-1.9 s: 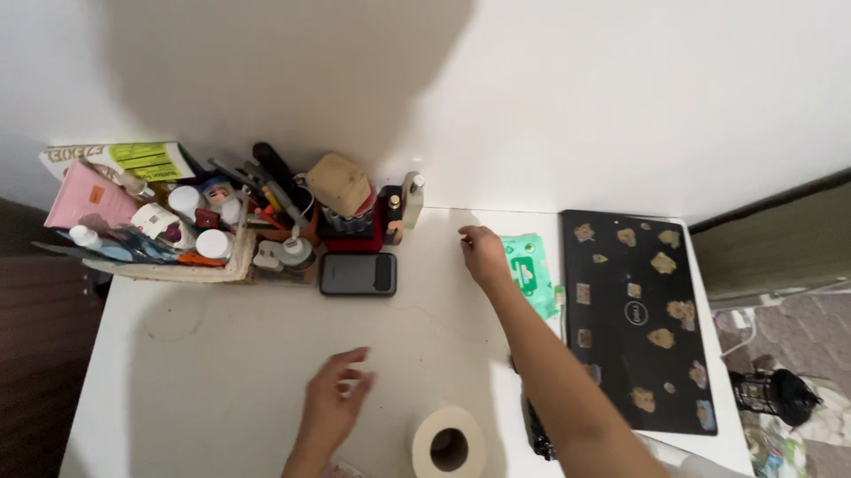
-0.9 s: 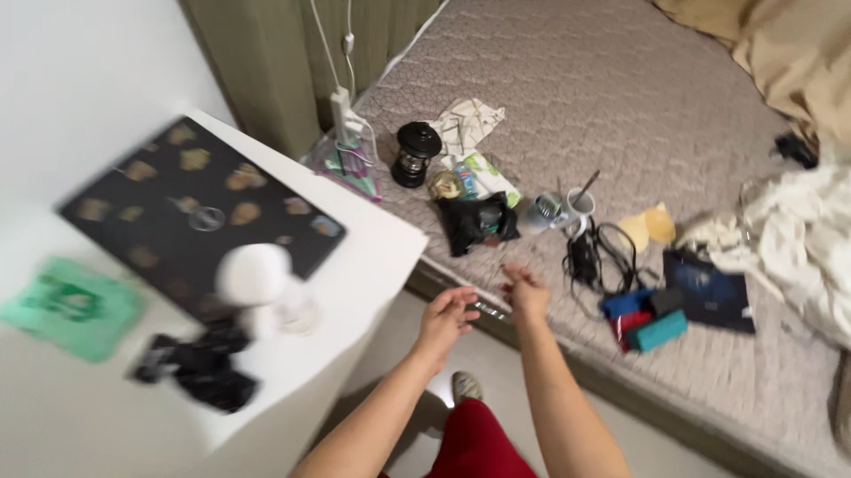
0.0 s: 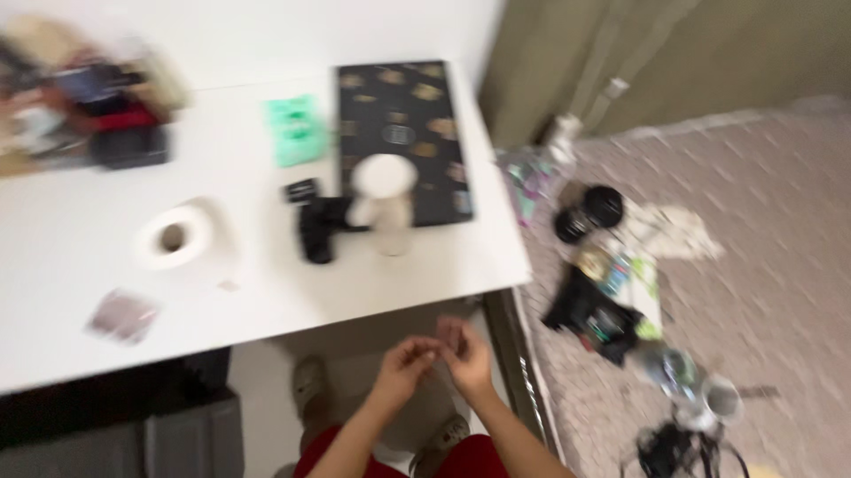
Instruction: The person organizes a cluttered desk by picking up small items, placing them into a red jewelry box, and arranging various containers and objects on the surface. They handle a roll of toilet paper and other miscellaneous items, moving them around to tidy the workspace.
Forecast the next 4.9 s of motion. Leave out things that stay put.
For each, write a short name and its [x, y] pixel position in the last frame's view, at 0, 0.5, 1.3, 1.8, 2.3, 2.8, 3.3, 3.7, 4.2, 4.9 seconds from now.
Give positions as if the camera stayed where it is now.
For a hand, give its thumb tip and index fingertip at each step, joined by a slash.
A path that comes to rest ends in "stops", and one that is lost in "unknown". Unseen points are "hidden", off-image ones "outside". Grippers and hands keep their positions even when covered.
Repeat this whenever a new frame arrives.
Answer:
toilet paper roll: [174, 236] [150, 237] [188, 61] [140, 70] stops
white spray bottle: [386, 202] [422, 205] [415, 226] stops
small black device: [302, 190] [302, 190] [302, 190] [318, 174] [194, 145] [38, 163] outside outside hidden hidden
left hand: [427, 352]/[432, 345] [237, 289]/[211, 243] [257, 120]/[237, 77] [332, 212]/[337, 187] [222, 171]/[239, 156] [101, 197]/[106, 196] [40, 226]/[17, 201] [21, 221]/[11, 198] [23, 220]/[12, 202] [46, 217]/[19, 198]
right hand: [447, 341]/[452, 324] [393, 224]/[416, 195] [424, 276]/[480, 241] [430, 290]/[461, 263] [259, 240]/[273, 188] [106, 184]/[109, 165] [22, 187]/[15, 174] [29, 191]/[24, 181] [41, 200]/[39, 198] [56, 210]/[37, 194]

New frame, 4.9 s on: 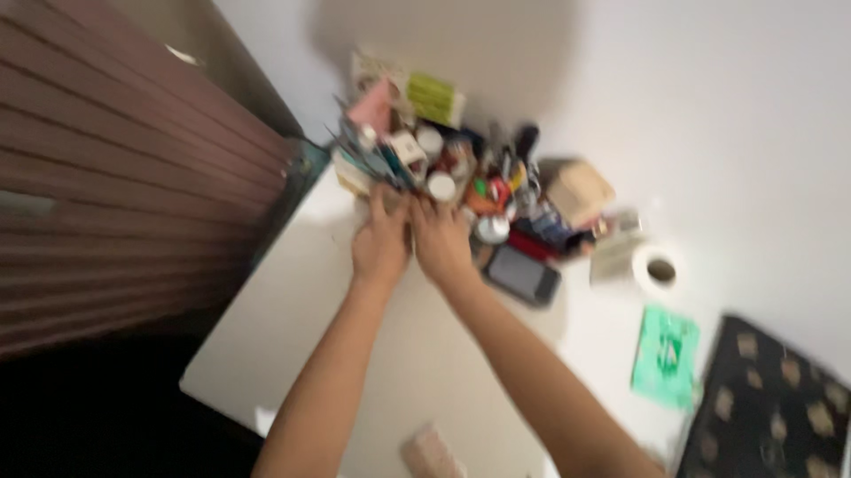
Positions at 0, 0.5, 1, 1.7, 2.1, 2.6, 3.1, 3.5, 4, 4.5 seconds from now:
small pink packet: [432, 454] [440, 410] [435, 318] [411, 147] hidden hidden hidden hidden hidden hidden
left hand: [405, 215]/[398, 184] [430, 435]/[455, 388] [430, 306]/[439, 305] [405, 203]/[394, 158] [411, 208]/[398, 169] [398, 193]/[390, 150] [389, 172]/[382, 139] [392, 192]/[386, 131] [413, 187]/[390, 158] [623, 336]/[646, 304]
right hand: [420, 219]/[414, 193] [489, 378]/[477, 345] [472, 349]/[466, 324] [416, 152]/[427, 150] [402, 130]/[410, 133] [400, 164]/[378, 107] [395, 172]/[386, 128] [396, 168]/[392, 133] [402, 164]/[388, 117] outside/[586, 466]

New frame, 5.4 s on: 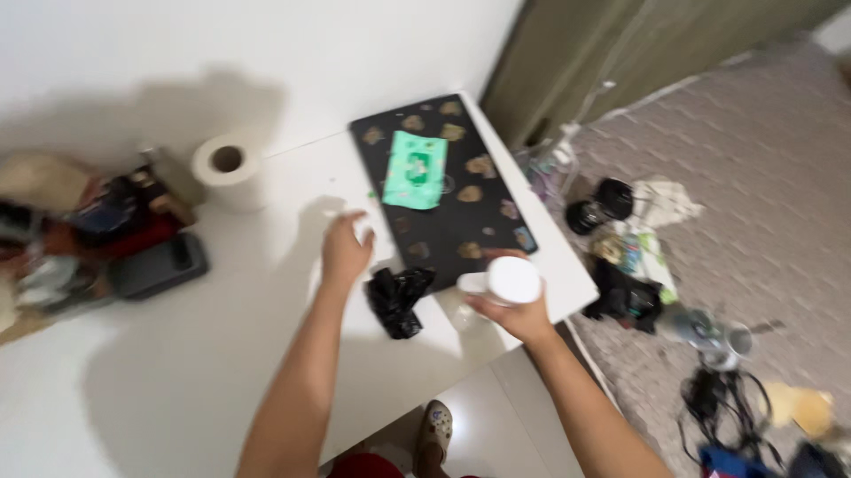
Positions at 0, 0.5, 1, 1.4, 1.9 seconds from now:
toilet paper roll: [230, 170] [235, 167] [300, 255] [194, 258] [152, 260]
white spray bottle: [496, 291] [519, 309] [493, 301] stops
left hand: [374, 233]/[367, 212] [284, 207]/[263, 171] [307, 289]/[313, 280] [289, 276]/[277, 276] [266, 267]/[255, 252]
right hand: [468, 302]/[489, 256] [497, 334]/[548, 277] [361, 295]/[377, 191] [326, 257]/[323, 210] [275, 231]/[276, 219]

